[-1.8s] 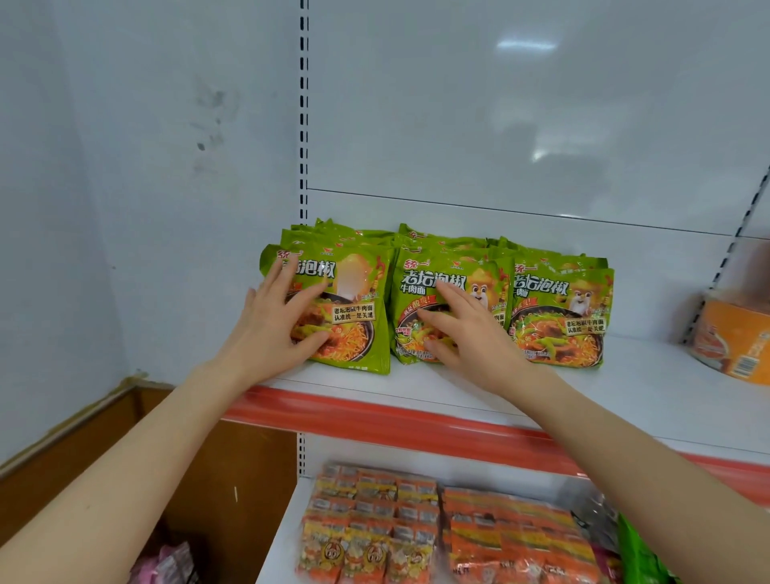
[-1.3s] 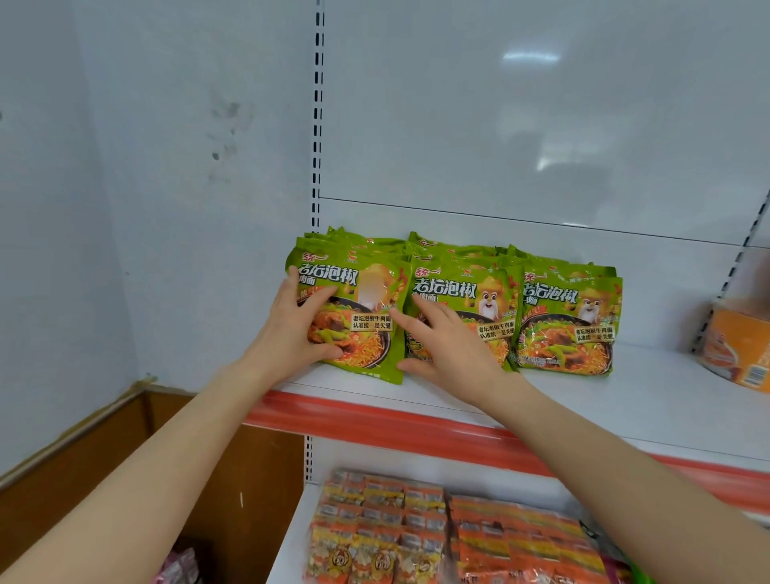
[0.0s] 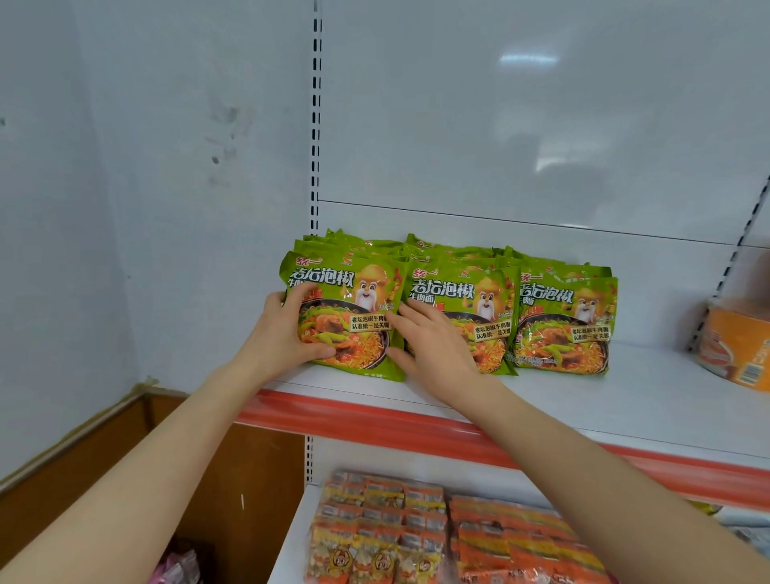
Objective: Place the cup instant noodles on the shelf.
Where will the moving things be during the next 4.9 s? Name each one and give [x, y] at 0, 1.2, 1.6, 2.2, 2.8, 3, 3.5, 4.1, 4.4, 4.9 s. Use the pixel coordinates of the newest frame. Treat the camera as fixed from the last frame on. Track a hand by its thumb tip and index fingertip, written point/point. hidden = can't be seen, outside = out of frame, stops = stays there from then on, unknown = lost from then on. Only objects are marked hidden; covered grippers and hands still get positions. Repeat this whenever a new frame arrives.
orange noodle cup: [736, 343] [736, 343] [736, 343] [736, 343] [736, 343] [736, 343] [736, 343] [736, 343] [756, 350] [746, 349]
left hand: [335, 349]/[317, 282] [363, 355]/[387, 304] [374, 349]/[388, 302] [422, 368]/[422, 325] [593, 447]/[574, 401] [757, 481]/[715, 442] outside outside outside outside
right hand: [384, 344]/[384, 301] [456, 358]/[451, 296] [456, 360]/[452, 297] [489, 360]/[486, 336] [704, 429]/[685, 392] outside outside outside outside outside

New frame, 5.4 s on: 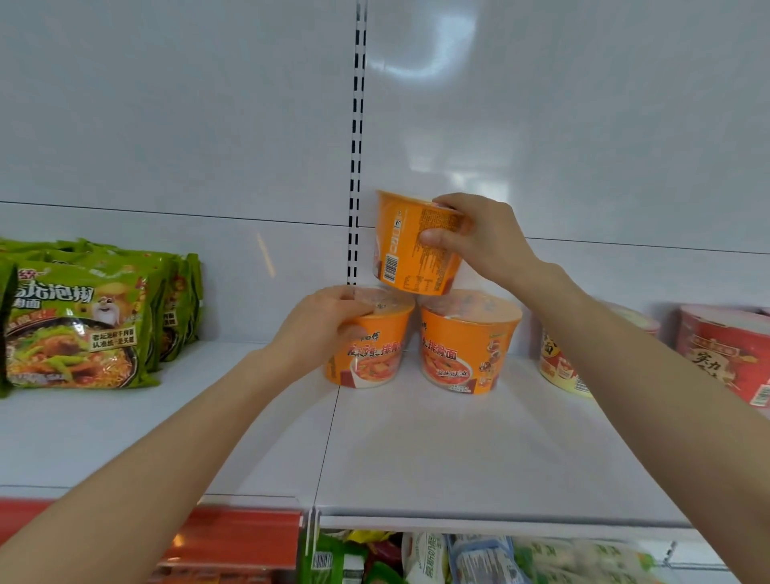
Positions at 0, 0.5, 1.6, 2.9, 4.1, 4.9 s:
orange noodle cup: [420, 243] [420, 245] [365, 239] [389, 242] [426, 233] [421, 267]
left hand: [362, 325]/[375, 301] [342, 324]/[357, 302] [392, 252]/[338, 214] [412, 254]/[362, 215] [415, 246]/[373, 211] [453, 447]/[435, 408]
right hand: [420, 229]/[428, 201] [419, 230]/[427, 202] [452, 334]/[457, 318] [474, 332]/[457, 296] [467, 208]/[473, 187] [445, 241]/[461, 217]

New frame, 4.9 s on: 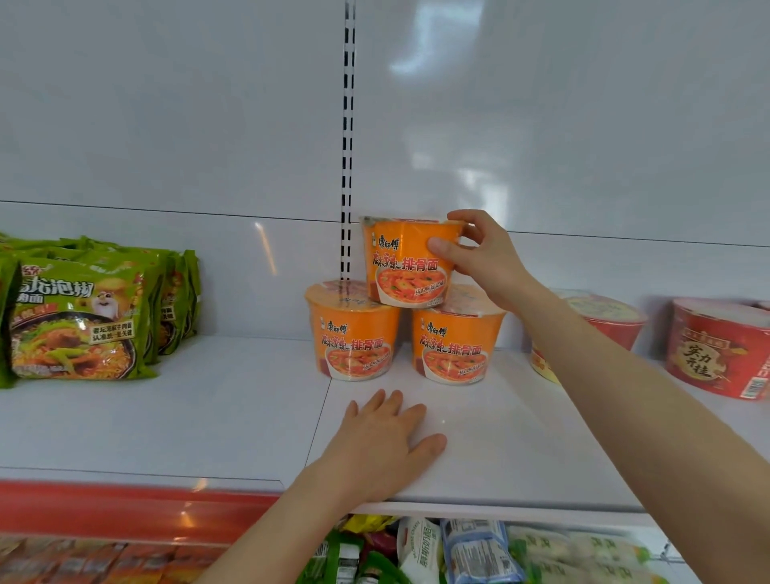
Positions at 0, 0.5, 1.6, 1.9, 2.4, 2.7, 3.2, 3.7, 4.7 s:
orange noodle cup: [411, 261] [409, 261] [396, 257] stops
red and yellow noodle cup: [592, 328] [592, 328] [592, 328] [592, 328] [593, 347] [597, 343] [590, 342] [602, 342] [624, 344]
red noodle cup: [722, 347] [722, 347] [722, 347] [722, 347] [722, 347] [722, 347] [722, 347] [722, 347] [744, 350]
left hand: [437, 435]/[423, 399] [438, 435]/[424, 399] [677, 462]/[633, 438] [708, 449]/[650, 435] [699, 448]/[641, 437] [700, 447]/[639, 435] [696, 448]/[637, 435] [703, 447]/[643, 440] outside
right hand: [431, 235]/[449, 211] [429, 239]/[443, 213] [757, 410]/[742, 402] [755, 343]/[736, 336] [573, 324]/[581, 324] [640, 325]/[608, 308] [627, 332]/[598, 310] [647, 320]/[625, 290] outside

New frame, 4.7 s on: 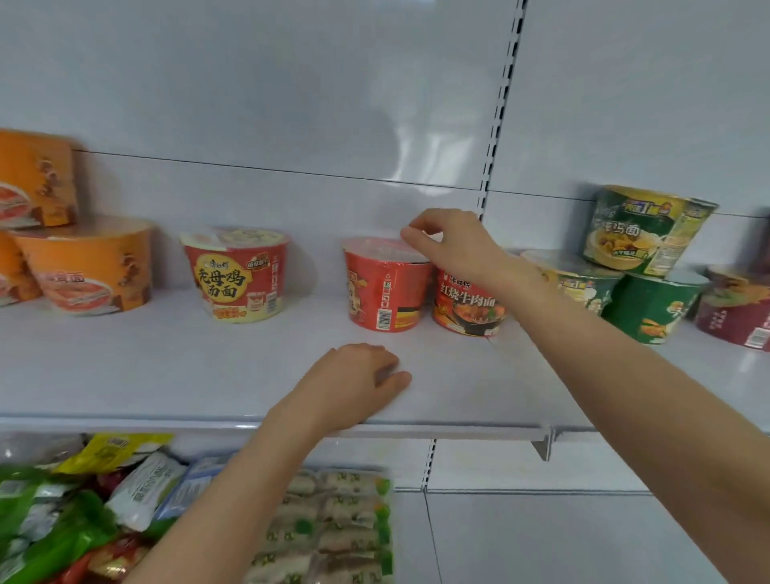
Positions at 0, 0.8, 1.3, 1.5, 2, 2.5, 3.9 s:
red noodle cup: [389, 284] [362, 292] [377, 287] [375, 286] [382, 286] [377, 286] [383, 284]
left hand: [408, 370]/[386, 371] [409, 372]/[401, 354] [412, 373]/[390, 367] [418, 374]/[392, 367] [416, 373]/[391, 367] [409, 370]/[396, 359] [409, 369]/[401, 351]
right hand: [401, 226]/[405, 229] [352, 268]/[355, 248] [356, 266]/[356, 253] [406, 267]/[379, 259] [394, 270]/[375, 257] [412, 269]/[389, 258] [469, 265]/[468, 257]

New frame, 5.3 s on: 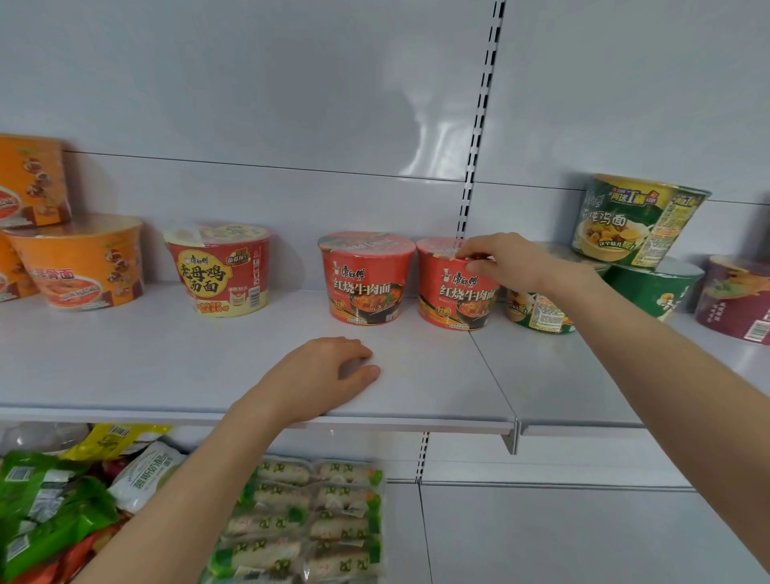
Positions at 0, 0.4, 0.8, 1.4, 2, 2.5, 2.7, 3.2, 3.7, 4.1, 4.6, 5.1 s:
green and yellow noodle cup: [636, 220] [636, 220] [636, 220] [636, 220] [638, 220] [692, 195] [685, 191] [676, 193] [673, 194] [633, 190] stops
green and yellow noodle cup: [544, 306] [544, 306] [544, 306] [544, 306] [544, 306] [566, 290] [573, 291] [603, 292] [617, 290] stops
green noodle cup: [653, 288] [653, 288] [653, 288] [653, 288] [653, 288] [653, 288] [653, 288] [653, 288] [653, 288] [653, 288] [671, 300] [672, 295]
left hand: [379, 363]/[377, 345] [380, 361]/[375, 350] [523, 377]/[491, 359] [698, 381]/[656, 383] [675, 321]/[645, 304] [605, 264]/[583, 255] [590, 266]/[587, 252] [614, 273]/[602, 265] [665, 223]/[585, 184] [686, 204]/[620, 173] [680, 209]/[623, 174] [682, 206]/[626, 170]
right hand: [468, 261]/[455, 254] [467, 254]/[460, 237] [609, 315]/[598, 311] outside/[765, 241] [675, 203]/[662, 189] [732, 175]/[720, 160] [725, 172]/[713, 157] [714, 174]/[703, 159] [711, 171]/[699, 158] [764, 240]/[715, 223] [721, 293]/[704, 277] [713, 286]/[683, 268]

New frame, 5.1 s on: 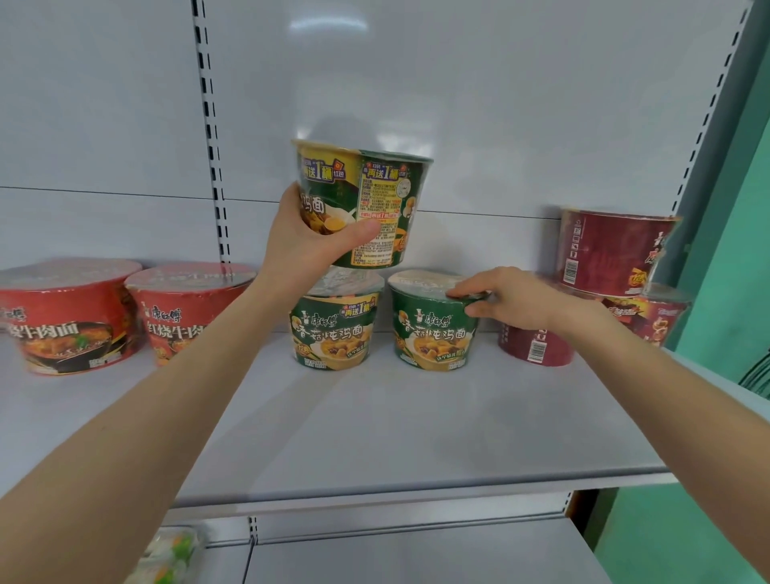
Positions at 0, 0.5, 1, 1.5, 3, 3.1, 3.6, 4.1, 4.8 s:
green and yellow noodle cup: [360, 205] [355, 204] [348, 207] [358, 219] [388, 246] stops
left hand: [373, 223]/[330, 184] [369, 223]/[325, 182] [363, 224]/[319, 184] [372, 235]/[332, 198] [400, 417]/[386, 397] [400, 417]/[388, 395] [394, 409]/[388, 386] [394, 410]/[386, 392] [579, 425]/[547, 411]
right hand: [466, 308]/[444, 289] [464, 305]/[440, 291] [473, 303]/[451, 294] [463, 186]/[456, 162] [412, 217]/[408, 202] [417, 216]/[408, 197] [419, 212]/[408, 203] [450, 213]/[451, 186] [741, 344]/[720, 334]

